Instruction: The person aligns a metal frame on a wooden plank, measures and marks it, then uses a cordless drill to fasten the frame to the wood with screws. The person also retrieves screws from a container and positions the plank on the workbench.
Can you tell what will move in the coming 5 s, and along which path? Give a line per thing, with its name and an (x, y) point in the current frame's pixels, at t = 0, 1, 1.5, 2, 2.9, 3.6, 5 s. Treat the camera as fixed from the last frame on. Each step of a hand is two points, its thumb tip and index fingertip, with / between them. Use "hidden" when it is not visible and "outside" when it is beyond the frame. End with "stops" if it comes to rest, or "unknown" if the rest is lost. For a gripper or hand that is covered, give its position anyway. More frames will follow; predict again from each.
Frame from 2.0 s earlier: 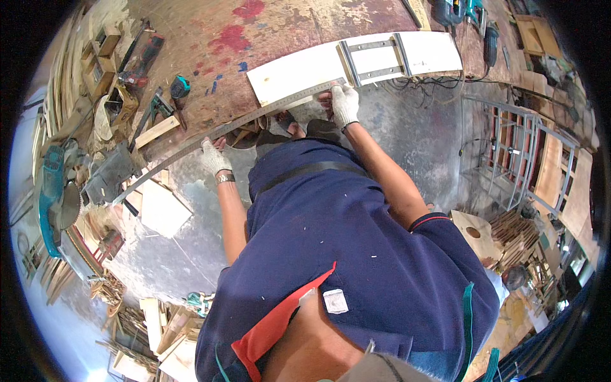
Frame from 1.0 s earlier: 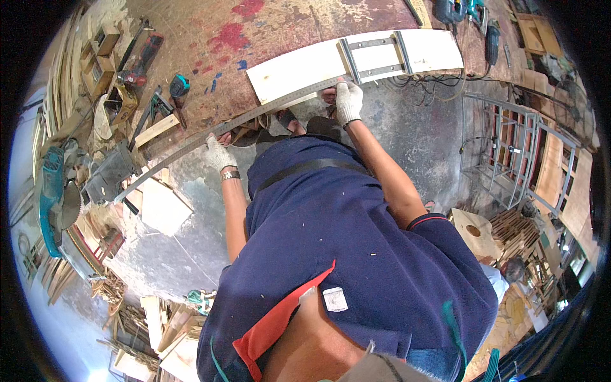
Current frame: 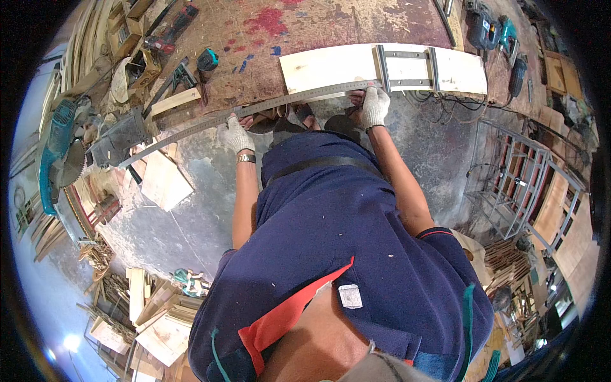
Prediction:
long steel ruler: (241, 112) (241, 111) (241, 110) (241, 111) (241, 110) (251, 110) (514, 95)
rectangular metal frame: (409, 68) (409, 68) (409, 68) (409, 68) (409, 68) (409, 68) (385, 67)
left hand: (231, 114)/(231, 117) (230, 112)/(231, 116) (231, 112)/(231, 115) (231, 112)/(232, 114) (232, 112)/(234, 114) (244, 111)/(248, 115) (401, 101)/(401, 69)
right hand: (371, 82)/(361, 87) (371, 82)/(360, 86) (372, 81)/(361, 87) (372, 81)/(363, 87) (373, 81)/(363, 86) (393, 132)/(406, 110) (522, 95)/(526, 94)

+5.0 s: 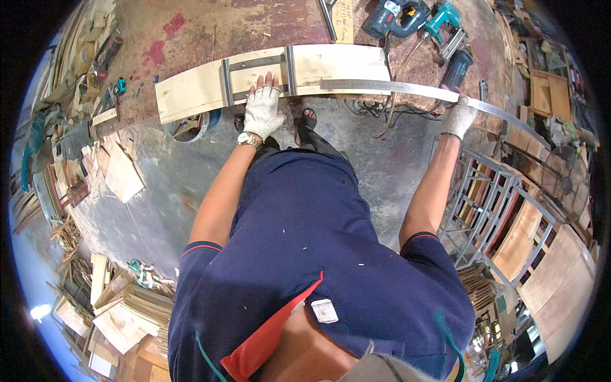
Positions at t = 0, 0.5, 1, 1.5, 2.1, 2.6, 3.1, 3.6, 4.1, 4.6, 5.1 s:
long steel ruler: (451, 96) (431, 88) (423, 86) (425, 90) (425, 90) (433, 94) (425, 87) (404, 92) (400, 98) (431, 136) (444, 135)
left hand: (278, 112)/(275, 77) (280, 112)/(271, 76) (279, 114)/(269, 77) (278, 114)/(269, 76) (278, 114)/(268, 77) (266, 105)/(270, 79) (268, 99)/(274, 77) (277, 96)/(283, 74) (261, 103)/(270, 80) (257, 114)/(266, 85) (263, 115)/(264, 86)
right hand: (461, 96)/(469, 94) (429, 82)/(436, 80) (419, 81)/(429, 80) (416, 85)/(426, 83) (414, 84)/(425, 83) (438, 86)/(443, 82) (422, 78)/(426, 74) (401, 86)/(405, 89) (393, 98)/(395, 96) (433, 126)/(436, 122) (451, 132)/(452, 131)

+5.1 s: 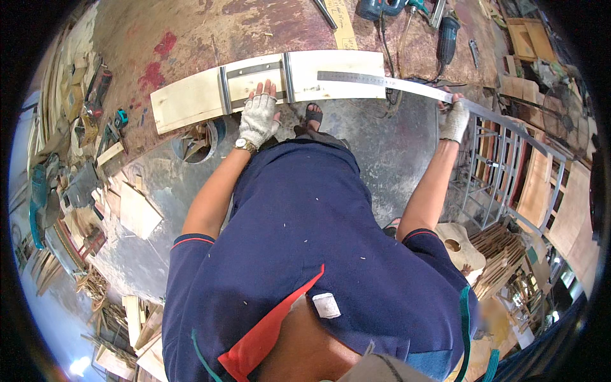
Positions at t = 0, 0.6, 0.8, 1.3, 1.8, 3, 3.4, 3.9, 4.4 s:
long steel ruler: (451, 98) (421, 95) (419, 94) (420, 94) (419, 94) (418, 97) (419, 94) (417, 93) (425, 91)
left hand: (276, 114)/(272, 85) (273, 103)/(271, 90) (272, 102)/(272, 91) (272, 99)/(269, 82) (273, 98)/(268, 80) (272, 103)/(266, 83) (274, 99)/(267, 79) stops
right hand: (456, 94)/(456, 92) (415, 87)/(415, 87) (413, 86)/(414, 86) (411, 87)/(411, 86) (410, 86)/(410, 85) (410, 89)/(411, 89) (411, 86)/(410, 86) (411, 86)/(411, 86) (420, 84)/(420, 84)

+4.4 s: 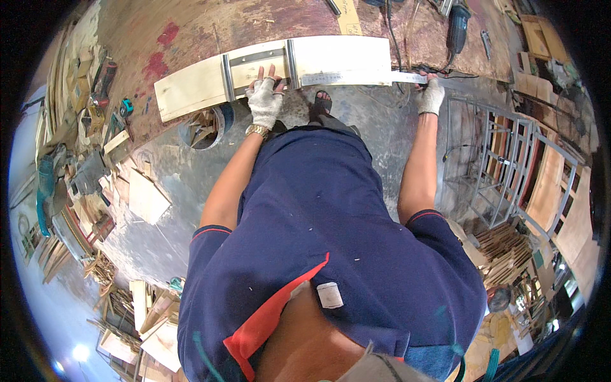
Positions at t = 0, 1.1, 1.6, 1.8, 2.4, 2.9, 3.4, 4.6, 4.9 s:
long steel ruler: (434, 81) (336, 26) (339, 26) (339, 26) (339, 26) (339, 26) (339, 26) outside (294, 26)
left hand: (281, 86)/(278, 76) (235, 105)/(240, 80) (234, 106)/(241, 80) (235, 106)/(242, 80) (233, 104)/(241, 81) (234, 103)/(240, 79) (234, 102)/(242, 79) (226, 81)/(213, 73) (211, 49)/(211, 34)
right hand: (429, 73)/(429, 73) (307, 51)/(324, 25) (305, 91)/(298, 78) (307, 90)/(298, 78) (307, 90)/(299, 77) (307, 89)/(297, 76) (308, 89)/(299, 75) (380, 79)/(386, 85) (344, 84)/(353, 82)

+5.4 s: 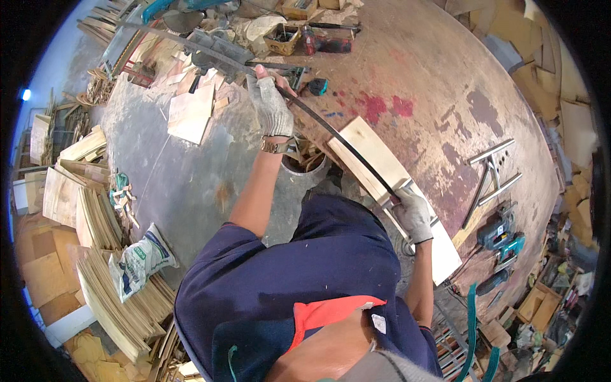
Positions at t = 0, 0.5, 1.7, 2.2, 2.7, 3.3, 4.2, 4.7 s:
long steel ruler: (272, 84) (276, 73) (229, 175) (255, 158) (273, 147) (278, 144) (279, 145) (245, 131)
left hand: (258, 64)/(271, 75) (239, 38)/(244, 42) (129, 169)/(140, 163) (188, 135)/(188, 142) (230, 123)/(239, 125) (241, 122)/(248, 125) (242, 122)/(250, 123) (235, 123)/(234, 114)
right hand: (395, 201)/(396, 196) (386, 182)/(393, 180) (336, 185)/(343, 153) (348, 184)/(339, 189) (364, 196)/(359, 193) (368, 199)/(363, 195) (370, 198)/(364, 197) (331, 228)/(342, 221)

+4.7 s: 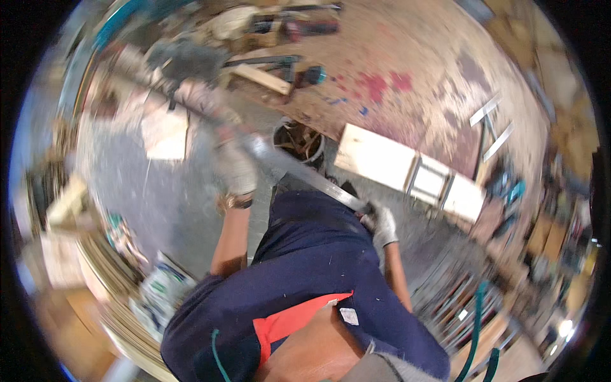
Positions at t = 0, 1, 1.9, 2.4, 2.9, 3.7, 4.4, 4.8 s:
long steel ruler: (250, 141) (372, 50) stops
yellow-green tape measure: hidden hidden hidden hidden (120, 42) (120, 42) (114, 42) (104, 59)
left hand: (246, 138)/(240, 129) (146, 215)/(139, 209) (84, 160)/(87, 160) (63, 134)/(64, 135) (74, 107)/(74, 108) (73, 101)/(72, 101) (70, 104)/(69, 104) (78, 122)/(77, 125)
right hand: (359, 214)/(366, 204) (337, 82)/(349, 86) (134, 89)/(139, 86) (111, 76)/(117, 70) (115, 42)/(118, 38) (115, 47)/(120, 39) (114, 41)/(119, 36) (104, 64)/(105, 62)

